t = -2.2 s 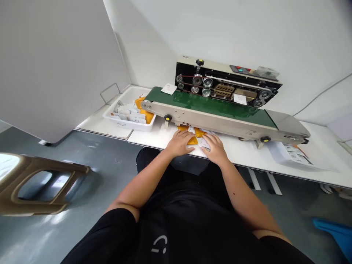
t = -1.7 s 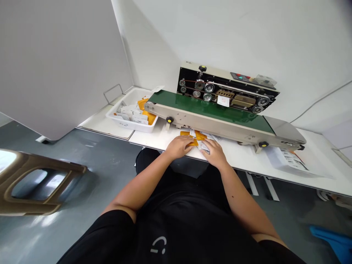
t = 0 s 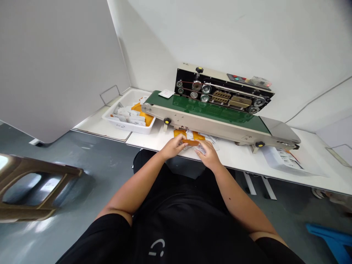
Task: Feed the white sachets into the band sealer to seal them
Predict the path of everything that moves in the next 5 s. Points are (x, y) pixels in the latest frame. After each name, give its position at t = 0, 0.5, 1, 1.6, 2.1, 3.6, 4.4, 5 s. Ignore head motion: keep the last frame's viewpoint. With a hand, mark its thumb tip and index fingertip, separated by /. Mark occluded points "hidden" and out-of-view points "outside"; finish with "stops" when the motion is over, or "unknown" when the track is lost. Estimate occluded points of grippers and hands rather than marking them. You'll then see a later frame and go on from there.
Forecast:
orange sachet: (191, 142) (270, 111) (252, 109) (252, 109) (252, 109) (252, 109) hidden hidden
orange sachet: (179, 133) (179, 133) (179, 133) (185, 137) (187, 132) hidden (242, 99) (242, 99)
left hand: (187, 144)/(186, 142) (189, 146)/(190, 138) (189, 147)/(189, 137) (186, 141)/(189, 139) (181, 136)/(179, 137) (184, 147)/(188, 144) (187, 147)/(190, 139) (188, 148)/(190, 141)
right hand: (195, 149)/(194, 142) (276, 111)/(276, 113) (266, 107)/(265, 106) (195, 150)/(195, 142) (193, 147)/(193, 137) unknown

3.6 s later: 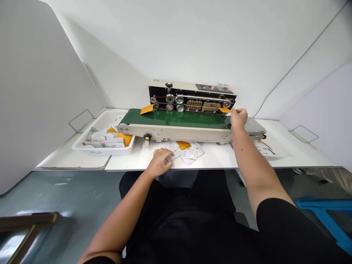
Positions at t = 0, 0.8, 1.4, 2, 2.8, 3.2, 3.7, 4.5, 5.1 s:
orange sachet: hidden (204, 111) (204, 111) (175, 107) (150, 111) (150, 111) hidden hidden hidden
white sachet: hidden hidden hidden hidden (178, 155) (179, 155) (190, 145) (219, 124) (240, 110)
white sachet: hidden hidden hidden hidden hidden (174, 156) (168, 153) stops
left hand: (171, 161)/(174, 157) (174, 160)/(176, 151) (175, 160)/(176, 152) (175, 161)/(176, 153) (171, 157)/(175, 154) (173, 157)/(174, 154) (169, 153)/(170, 151) stops

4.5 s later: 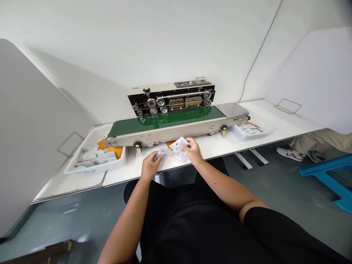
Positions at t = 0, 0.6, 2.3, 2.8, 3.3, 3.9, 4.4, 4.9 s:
white sachet: (205, 117) (221, 99) (167, 109) (167, 109) (167, 109) (167, 109) hidden hidden
white sachet: (161, 153) (161, 154) (221, 100) (201, 104) stops
white sachet: hidden (184, 151) (184, 151) (184, 151) (174, 160) (182, 155) (174, 146) (214, 102)
left hand: (162, 156)/(162, 153) (162, 156)/(162, 154) (167, 159)/(166, 156) (167, 158)/(167, 158) (176, 169)/(173, 152) (168, 161)/(172, 154) (169, 160)/(168, 148) (175, 171)/(175, 159)

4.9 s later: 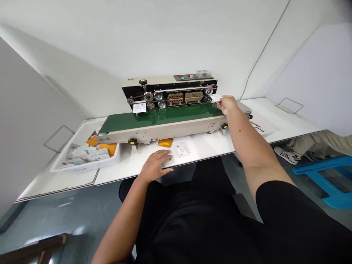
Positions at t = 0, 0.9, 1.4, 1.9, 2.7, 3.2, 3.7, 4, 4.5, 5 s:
orange sachet: (166, 142) (166, 142) (166, 142) (166, 142) (166, 145) (165, 143) (164, 143) (164, 143) (168, 151) (186, 144)
white sachet: (216, 98) (188, 103) (188, 103) (188, 103) (188, 103) (188, 103) hidden hidden hidden hidden
white sachet: (168, 161) (159, 152) (217, 93) (205, 100) (205, 100) (205, 100) (205, 100) (205, 100) hidden hidden
white sachet: (182, 150) (182, 150) (182, 150) (182, 150) (196, 150) (229, 96) (214, 97) (211, 98) (197, 101) (197, 101)
left hand: (172, 169)/(172, 157) (154, 152)/(155, 150) (161, 157)/(161, 150) (160, 155)/(160, 150) (172, 159)/(168, 145) (172, 158)/(169, 146) (172, 159)/(168, 146) (172, 159)/(168, 146) (171, 166)/(173, 156) (165, 159)/(166, 151)
right hand: (216, 95)/(216, 95) (173, 156)/(169, 149) (215, 104)/(213, 100) unknown

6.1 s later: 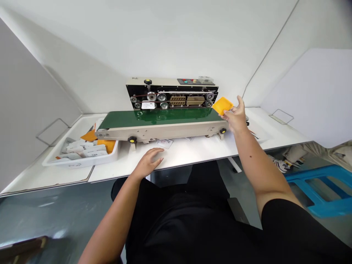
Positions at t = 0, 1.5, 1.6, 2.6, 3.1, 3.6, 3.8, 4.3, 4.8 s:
orange sachet: (222, 106) (217, 102) (216, 101) (155, 102) stops
left hand: (163, 158)/(164, 151) (163, 158)/(164, 152) (163, 158)/(164, 152) (165, 161)/(166, 156) (89, 108)/(90, 112) (108, 132)/(104, 129) (101, 127)/(101, 127) (172, 167)/(176, 161) (175, 150)/(168, 142)
right hand: (223, 111)/(230, 100) (226, 105)/(223, 104) (226, 106)/(222, 104) (199, 119)/(198, 111) (187, 150)/(185, 147) (186, 150)/(184, 147) (188, 145)/(185, 142) (187, 150)/(189, 140) (174, 142)/(174, 137)

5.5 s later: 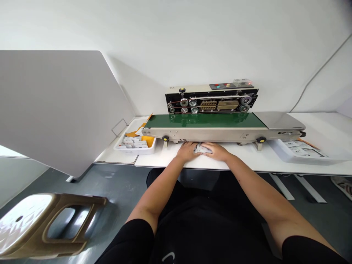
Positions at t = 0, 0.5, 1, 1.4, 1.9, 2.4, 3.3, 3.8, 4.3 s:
white sachet: (202, 149) (208, 149) (210, 146) (205, 149) (200, 145) (199, 140) (259, 105) (236, 107) (236, 107)
white sachet: hidden hidden hidden hidden hidden (194, 151) (197, 149) (191, 158) (197, 153)
left hand: (202, 153)/(198, 144) (203, 154)/(201, 143) (202, 156)/(203, 144) (202, 153)/(202, 147) (195, 145)/(195, 145) (194, 141)/(192, 142) (200, 151)/(201, 147) (192, 170)/(196, 162) (195, 151)/(193, 151)
right hand: (204, 153)/(200, 145) (209, 157)/(206, 143) (209, 153)/(208, 139) (204, 156)/(201, 144) (206, 153)/(206, 141) (210, 147)/(209, 144) (266, 106)/(265, 105) (232, 135)/(229, 133) (202, 158)/(200, 154)

